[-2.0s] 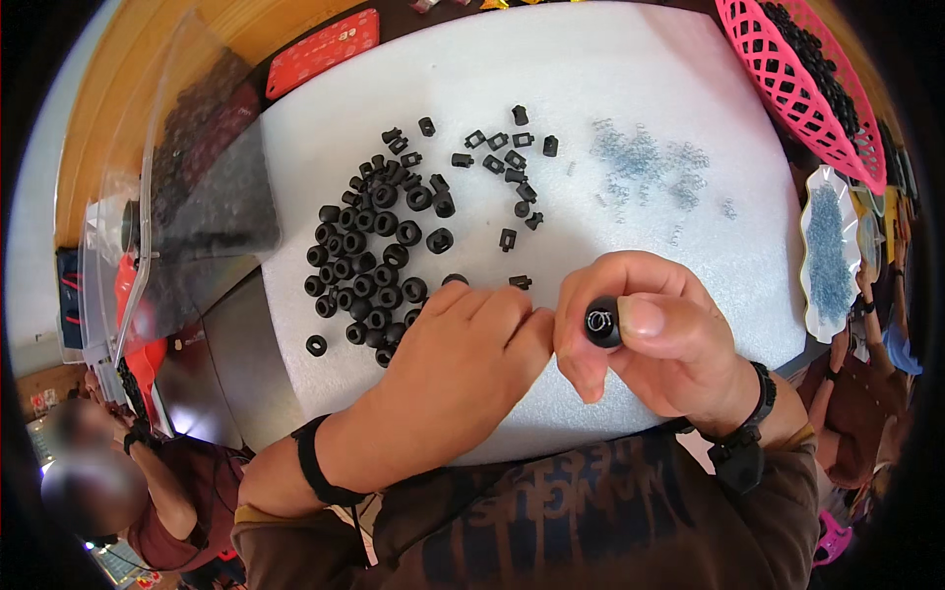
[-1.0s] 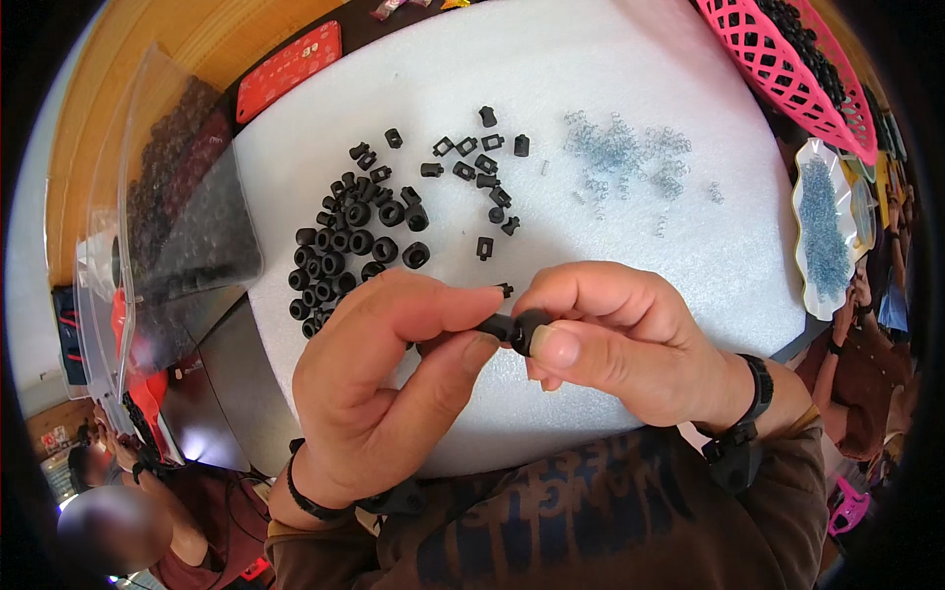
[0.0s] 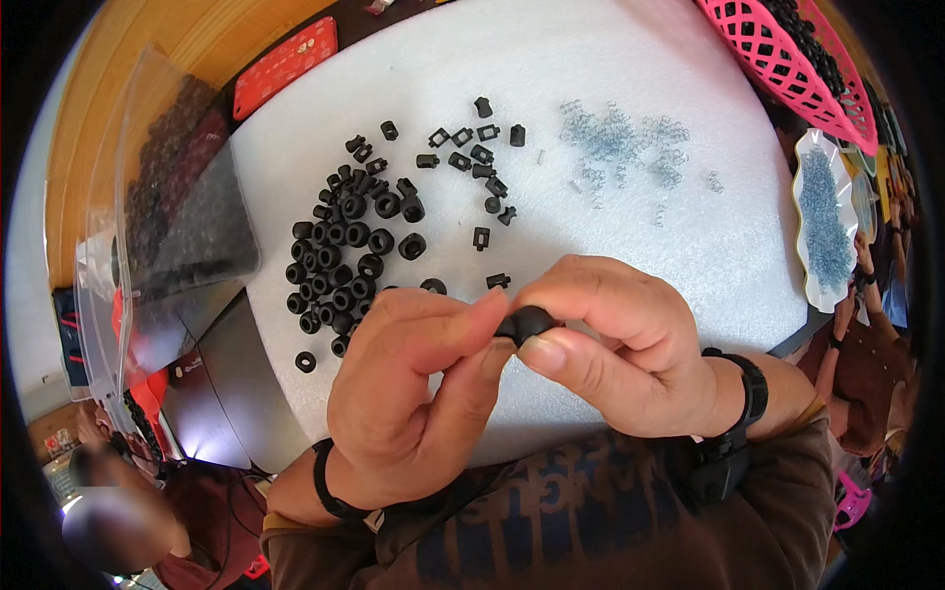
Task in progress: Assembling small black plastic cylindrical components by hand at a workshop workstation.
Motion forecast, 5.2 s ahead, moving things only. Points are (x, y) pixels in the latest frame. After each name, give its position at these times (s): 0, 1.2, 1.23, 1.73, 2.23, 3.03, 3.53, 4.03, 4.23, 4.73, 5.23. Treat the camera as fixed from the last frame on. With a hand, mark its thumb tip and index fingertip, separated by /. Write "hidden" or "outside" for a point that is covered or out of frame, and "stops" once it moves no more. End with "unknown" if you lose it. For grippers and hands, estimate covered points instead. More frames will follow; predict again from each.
round black cord-lock housing: (532, 324) (553, 322) (554, 320) (527, 329) (518, 339) (531, 346) (520, 333) (508, 340) (508, 347) (513, 365) (495, 361)
small black slotted plunger: (506, 327) (526, 328) (528, 324) (514, 324) (503, 335) (508, 343) (503, 329) hidden hidden hidden hidden
left hand: (499, 350)/(500, 298) (497, 348)/(506, 296) (497, 345)/(505, 293) (484, 335)/(496, 288) (463, 346)/(484, 309) (483, 362)/(493, 318) (497, 338)/(485, 294) (483, 343)/(486, 307) (483, 345)/(501, 309) (505, 356)/(469, 325) (497, 373)/(442, 356)
right hand: (530, 355)/(517, 325) (551, 361)/(527, 307) (551, 359)/(526, 307) (546, 326)/(507, 335) (534, 338)/(497, 346) (533, 374)/(515, 323) (525, 358)/(502, 324) (524, 348)/(504, 342) (523, 343)/(503, 342) (524, 342)/(507, 360) (515, 370)/(497, 390)

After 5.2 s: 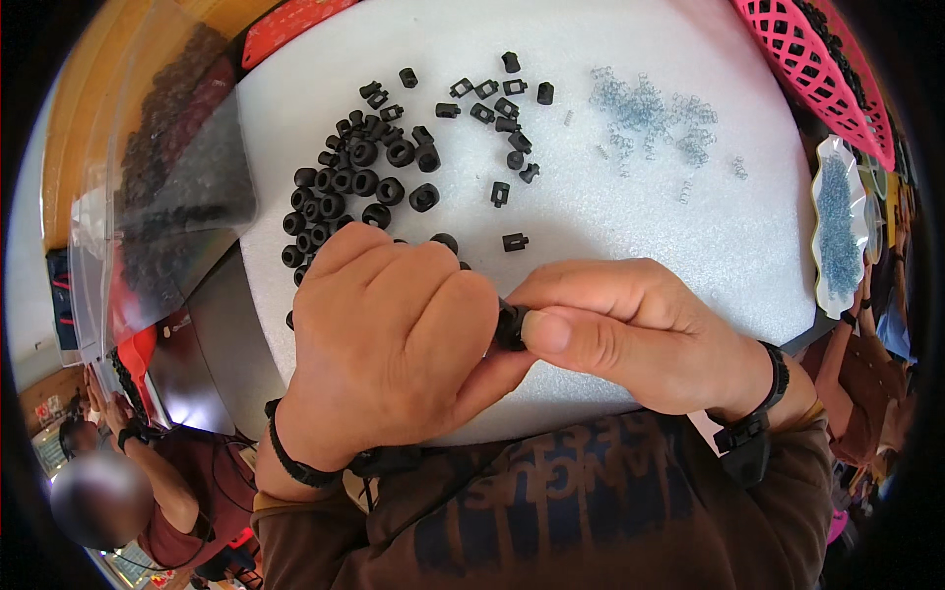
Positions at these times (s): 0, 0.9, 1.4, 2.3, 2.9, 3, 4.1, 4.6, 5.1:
round black cord-lock housing: (511, 326) (525, 374) (540, 371) (550, 347) (536, 335) (536, 336) (533, 350) (536, 351) (541, 351)
left hand: (509, 341)/(453, 316) (516, 358)/(462, 341) (504, 351)/(472, 353) (556, 362)/(489, 330) (556, 356)/(477, 325) (558, 358)/(475, 325) (548, 369)/(480, 331) (546, 367)/(485, 330) (519, 327)/(503, 346)
right hand: (536, 336)/(510, 359) (541, 384)/(534, 377) (549, 384)/(540, 383) (555, 333)/(564, 378) (551, 310)/(558, 364) (551, 313)/(559, 365) (556, 325)/(558, 379) (556, 326)/(544, 378) (568, 321)/(552, 375)

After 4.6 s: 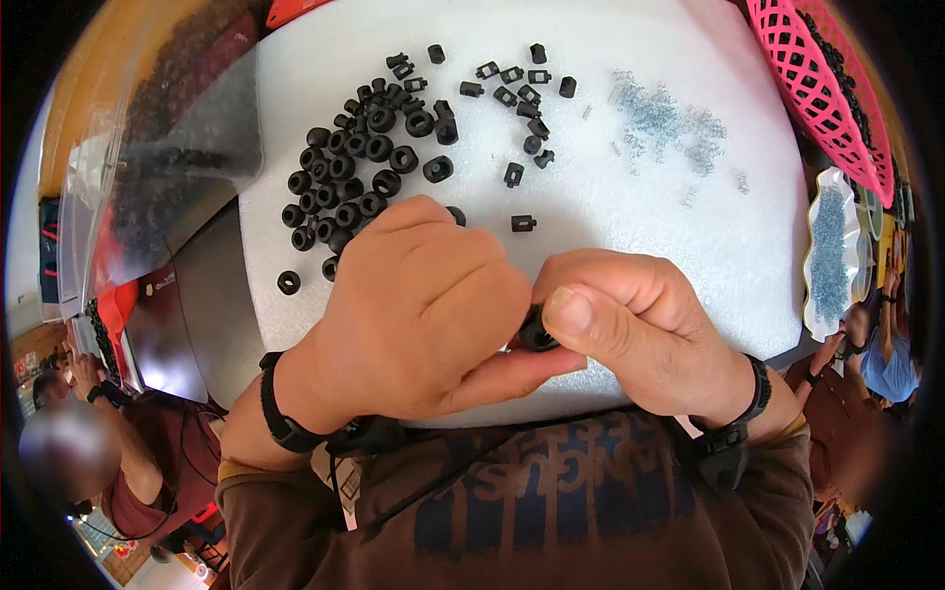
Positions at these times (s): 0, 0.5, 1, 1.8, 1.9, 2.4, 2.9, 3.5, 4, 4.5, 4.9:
round black cord-lock housing: (537, 329) (546, 327) (525, 349) hidden hidden hidden hidden hidden hidden hidden hidden
round black cord-lock housing: (446, 131) (446, 131) (446, 131) (446, 131) (446, 131) (446, 131) (446, 131) (540, 182) (620, 254) (620, 431) (625, 457)
left hand: (542, 350)/(488, 303) (526, 300)/(506, 320) (476, 300)/(459, 322) (449, 253)/(425, 275) (431, 203)/(414, 214) (420, 85)/(422, 68) (406, 152)/(422, 120) (484, 225)/(501, 174) (537, 287)/(583, 235) (574, 222)/(603, 180) (660, 215)/(682, 196)
right hand: (566, 299)/(543, 357) (581, 292)/(552, 354) (568, 318)/(538, 367) (827, 85)/(758, 56) (727, 133)/(659, 146) (640, 179)/(597, 199) (642, 188)/(600, 194) (612, 245)/(574, 219) (603, 301)/(580, 261) (590, 462)/(581, 445) (617, 478)/(578, 466)

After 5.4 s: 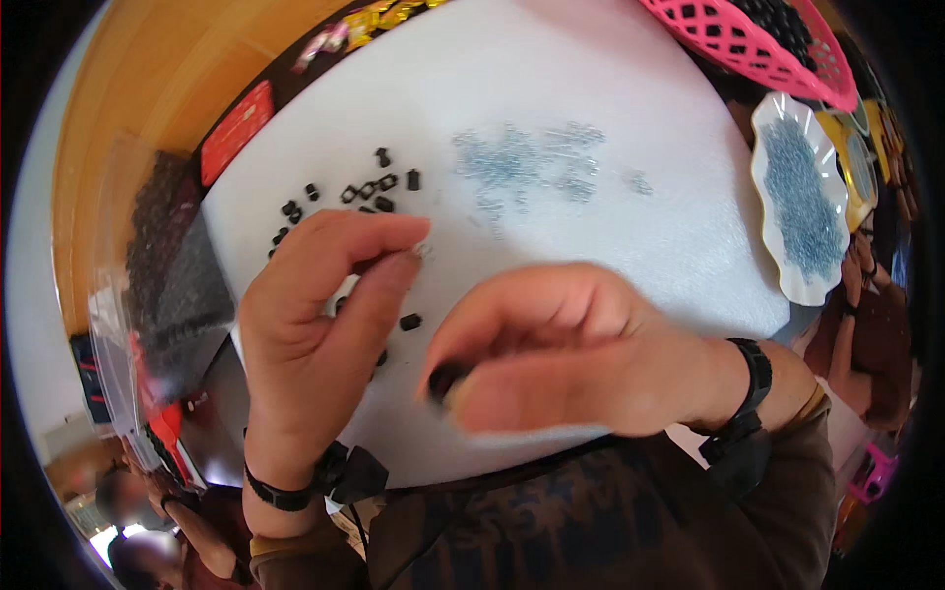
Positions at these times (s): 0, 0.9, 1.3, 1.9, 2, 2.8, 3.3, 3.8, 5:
round black cord-lock housing: (447, 383) (438, 387) (440, 405) (437, 380) (434, 379) (431, 350) (435, 359) (442, 363) (442, 369)
small black slotted plunger: (402, 283) (402, 283) (402, 283) (402, 283) (403, 288) (412, 343) (420, 352) (397, 352) (432, 367)
tiny metal coil spring: (422, 249) hidden hidden (442, 373) (438, 372) (433, 342) (436, 353) (441, 359) hidden
left hand: (395, 266)/(404, 237) (400, 402)/(403, 367) (415, 420)/(427, 397) (374, 323)/(374, 293) (385, 303)/(392, 279) (392, 361)/(401, 314) (386, 359)/(399, 322) (401, 386)/(386, 333) (409, 388)/(408, 339)
right hand: (466, 404)/(421, 376) (451, 416)/(437, 382) (448, 430)/(437, 407) (456, 410)/(432, 374) (456, 409)/(429, 368) (453, 379)/(422, 340) (455, 386)/(424, 350) (461, 391)/(433, 359) (453, 398)/(450, 369)

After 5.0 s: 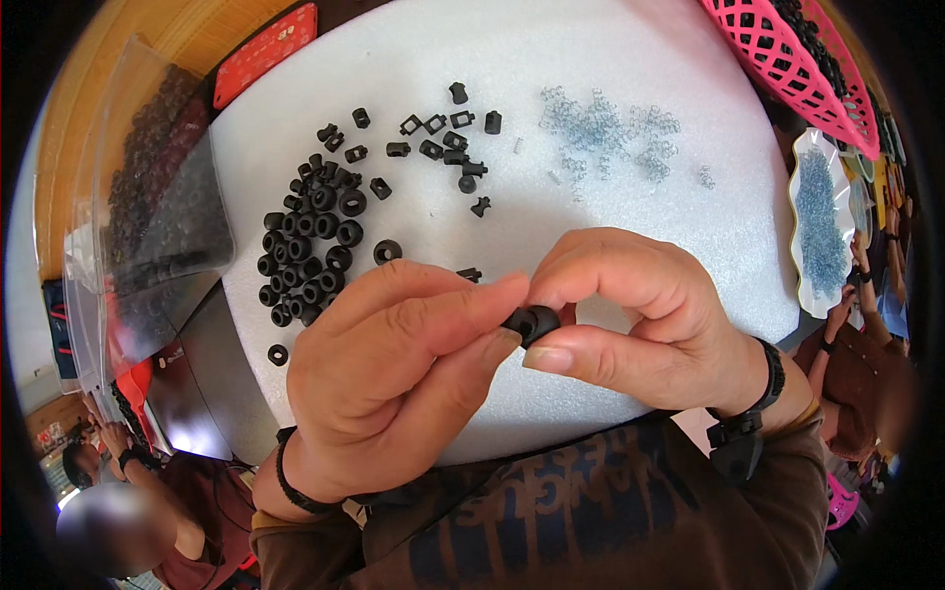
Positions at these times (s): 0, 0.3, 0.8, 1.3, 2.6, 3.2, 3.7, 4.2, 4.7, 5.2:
round black cord-lock housing: (539, 324) (537, 316) (546, 305) (537, 314) (539, 343) (535, 348) (527, 341) (535, 331) (540, 336) (548, 339)
small black slotted plunger: (520, 323) (520, 314) (532, 307) hidden hidden hidden (515, 349) (515, 345) (498, 338) (500, 351)
left hand: (489, 346)/(504, 287) (476, 334)/(516, 270) (503, 339)/(523, 255) (504, 341)/(527, 264) (508, 349)/(535, 288) (517, 363)/(472, 345) (490, 354)/(460, 336) (486, 377)/(475, 317) (480, 370)/(513, 279) (482, 378)/(511, 294)
right hand: (541, 360)/(542, 326) (534, 351)/(540, 319) (551, 334)/(535, 311) (561, 324)/(521, 312) (565, 348)/(523, 334) (543, 381)/(520, 360) (538, 360)/(503, 351) (548, 359)/(515, 340) (556, 379)/(518, 330) (558, 396)/(537, 334)

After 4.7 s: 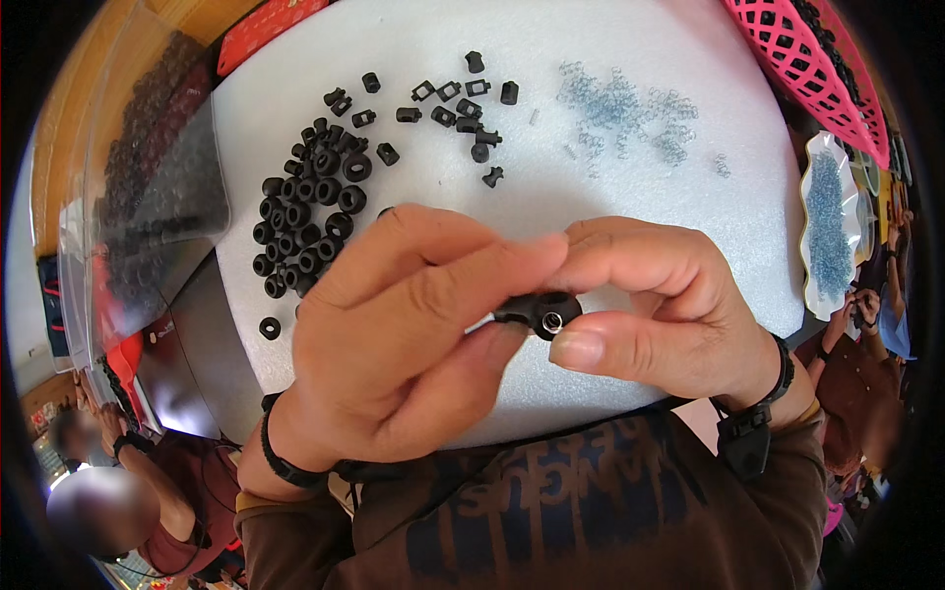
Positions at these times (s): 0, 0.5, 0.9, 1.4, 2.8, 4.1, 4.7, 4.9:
round black cord-lock housing: (557, 314) (565, 317) (563, 315) (562, 322) (571, 316) (543, 314) (545, 311) (542, 342)
small black slotted plunger: (517, 311) (519, 325) (536, 325) (538, 325) (542, 309) hidden hidden hidden
left hand: (493, 347)/(532, 250) (494, 356)/(528, 266) (477, 340)/(536, 261) (482, 347)/(562, 266) (486, 324)/(524, 266) (495, 320)/(533, 252) (535, 330)/(530, 268) (543, 353)/(494, 313)
right hand: (572, 360)/(533, 307) (573, 380)/(554, 311) (563, 375)/(552, 314) (547, 377)/(554, 303) (542, 360)/(573, 265) (566, 315)/(538, 338) (571, 307)/(543, 340) (560, 321)/(551, 355)

